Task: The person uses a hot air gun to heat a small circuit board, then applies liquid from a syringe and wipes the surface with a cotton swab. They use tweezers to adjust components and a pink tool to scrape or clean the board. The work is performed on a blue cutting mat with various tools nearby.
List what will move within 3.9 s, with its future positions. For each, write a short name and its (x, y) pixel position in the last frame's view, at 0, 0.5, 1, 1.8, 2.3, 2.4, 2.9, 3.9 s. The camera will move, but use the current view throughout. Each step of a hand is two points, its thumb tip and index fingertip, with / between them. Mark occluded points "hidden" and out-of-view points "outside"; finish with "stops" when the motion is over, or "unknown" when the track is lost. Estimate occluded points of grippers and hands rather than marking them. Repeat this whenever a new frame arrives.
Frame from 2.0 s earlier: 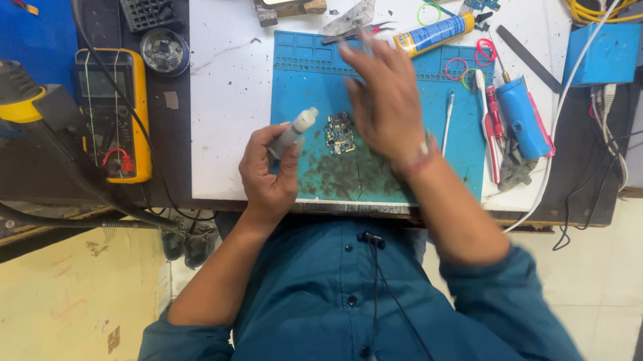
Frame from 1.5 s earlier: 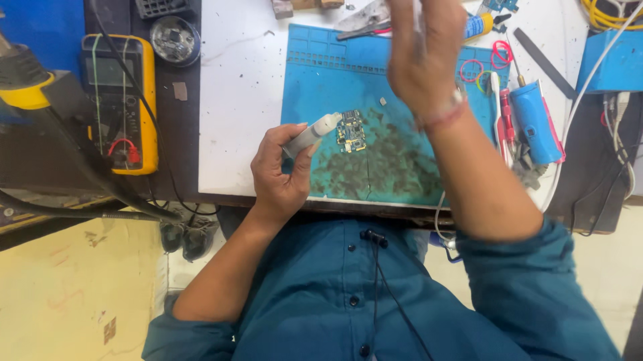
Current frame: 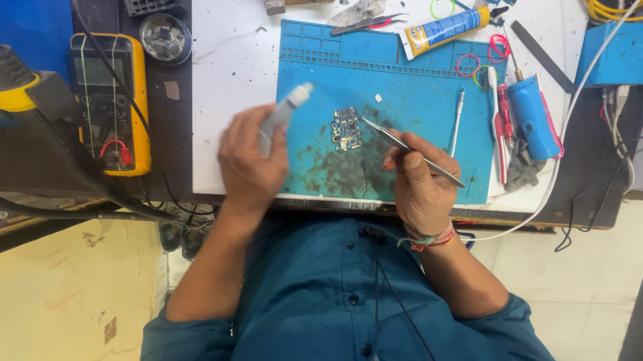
clear plastic syringe: (282, 113) (263, 99) stops
long silver tweezers: (412, 151) (412, 162) (401, 176) stops
left hand: (281, 129)/(272, 108) (262, 117)/(252, 92) (342, 164)/(337, 145) (345, 164)/(343, 150) (346, 163)/(344, 150) (345, 162)/(343, 150) (346, 162)/(344, 149) (282, 34)/(262, 9)
right hand: (417, 163)/(412, 137) (399, 165)/(401, 145) (386, 168)/(388, 154) (383, 169)/(383, 159) (383, 170)/(383, 161) (383, 169)/(383, 161) (384, 168)/(384, 158) (385, 169)/(391, 158)

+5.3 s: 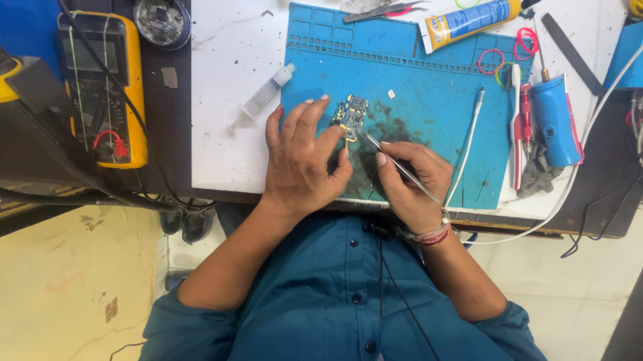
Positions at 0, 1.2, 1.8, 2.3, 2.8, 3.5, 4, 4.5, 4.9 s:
long silver tweezers: (401, 168) (393, 167) (395, 166) (392, 165) (393, 165) (395, 164) (399, 166) (447, 104) (447, 104)
white and pink toothbrush: (516, 127) (516, 127) (516, 127) (516, 127) (516, 127) (516, 127) (516, 127) (518, 106) (513, 90)
left hand: (345, 153)/(339, 130) (345, 152)/(338, 131) (345, 152)/(338, 132) (344, 153)/(338, 132) (344, 151)/(337, 132) (345, 151)/(338, 132) (346, 149)/(338, 131) (344, 150)/(338, 130) (345, 153)/(358, 91)
right hand: (383, 156)/(387, 147) (382, 157)/(386, 151) (381, 158)/(386, 150) (381, 159)/(385, 151) (383, 158)/(387, 149) (381, 158)/(385, 150) (385, 158)/(387, 150) (506, 112)/(523, 91) (511, 104)/(518, 91)

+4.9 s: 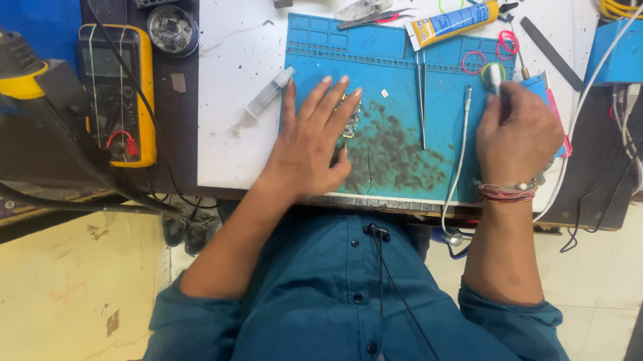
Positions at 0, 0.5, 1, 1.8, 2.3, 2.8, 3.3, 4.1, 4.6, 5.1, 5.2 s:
small circuit board: (351, 118) (350, 129) (343, 125) (344, 133) (340, 128) (345, 120) (350, 128) stops
white and pink toothbrush: (497, 90) (404, 151) (394, 159) (391, 163) (383, 147) (417, 144) (433, 139) stops
yellow squeeze bottle: hidden hidden hidden hidden hidden hidden hidden (320, 106) (330, 110) (335, 108) (334, 107)
left hand: (343, 154)/(352, 95) (354, 157)/(341, 112) (351, 157)/(344, 133) (351, 157)/(344, 136) (351, 157)/(342, 138) (347, 153)/(341, 132) (286, 53)/(260, 18) (307, 116)/(309, 89) (324, 111)/(327, 105) (329, 109)/(333, 107) (329, 110)/(335, 106)
right hand: (497, 104)/(502, 91) (396, 148)/(390, 128) (376, 155)/(361, 135) (376, 156)/(363, 134) (370, 154)/(358, 131) (404, 140)/(401, 125) (417, 131)/(417, 118) stops

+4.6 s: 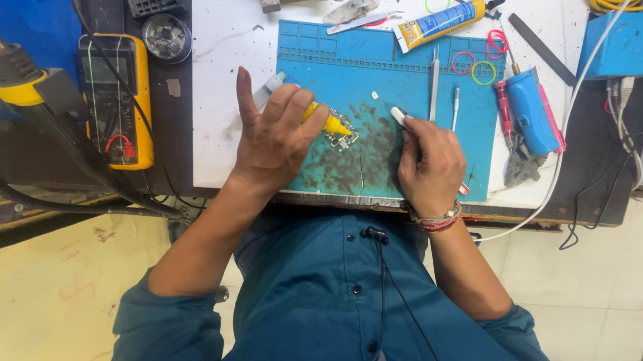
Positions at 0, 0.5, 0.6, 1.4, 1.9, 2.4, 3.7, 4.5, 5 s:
white and pink toothbrush: (422, 143) (423, 143) (423, 143) (423, 143) (423, 143) (422, 143) (387, 159) (378, 156) (374, 150)
yellow squeeze bottle: (320, 116) (325, 114) (324, 113) (319, 120) (318, 117) (321, 115) (204, 75) stops
left hand: (314, 118)/(318, 112) (319, 115)/(323, 114) (319, 116)/(324, 113) (316, 123)/(321, 120) (313, 121)/(319, 117) (317, 117)/(323, 114) (338, 158)/(326, 111) stops
right hand: (409, 133)/(408, 121) (409, 133)/(408, 121) (409, 133)/(408, 121) (407, 133)/(408, 121) (407, 133)/(408, 121) (407, 133)/(407, 121) (372, 158)/(360, 140) (368, 165)/(354, 147) (366, 160)/(352, 139)

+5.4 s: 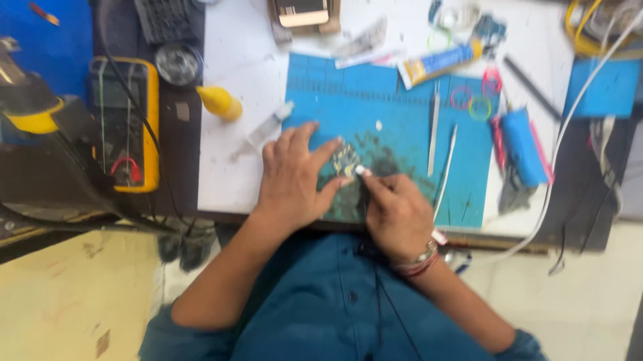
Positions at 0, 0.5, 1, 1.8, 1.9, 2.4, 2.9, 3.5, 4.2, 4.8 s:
white and pink toothbrush: (392, 196) (414, 180) (334, 12) (401, 170) (409, 172) (406, 174) (394, 174) (394, 173) (407, 175) (407, 173)
left hand: (345, 176)/(339, 134) (345, 181)/(336, 132) (354, 185)/(329, 137) (348, 181)/(340, 138) (348, 182)/(340, 138) (348, 181)/(341, 137) (349, 184)/(339, 115) stops
right hand: (372, 181)/(360, 157) (399, 167)/(398, 150) (333, 27)/(324, 9) (366, 172)/(363, 165) (365, 171)/(362, 165) (364, 175)/(362, 170) (361, 172)/(362, 168) stops

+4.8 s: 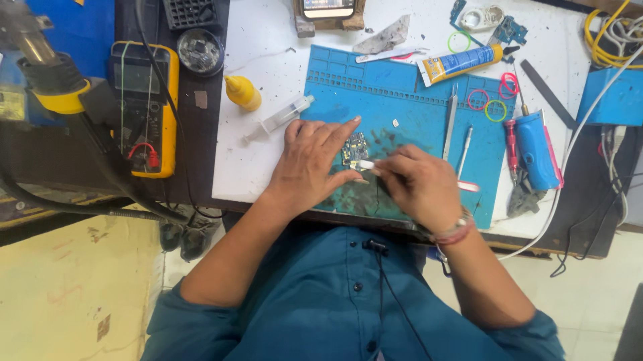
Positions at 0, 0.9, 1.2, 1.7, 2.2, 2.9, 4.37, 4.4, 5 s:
white and pink toothbrush: (418, 176) (415, 176) (415, 177) (403, 175) (416, 180) (407, 177) (398, 173) (401, 178) (407, 176)

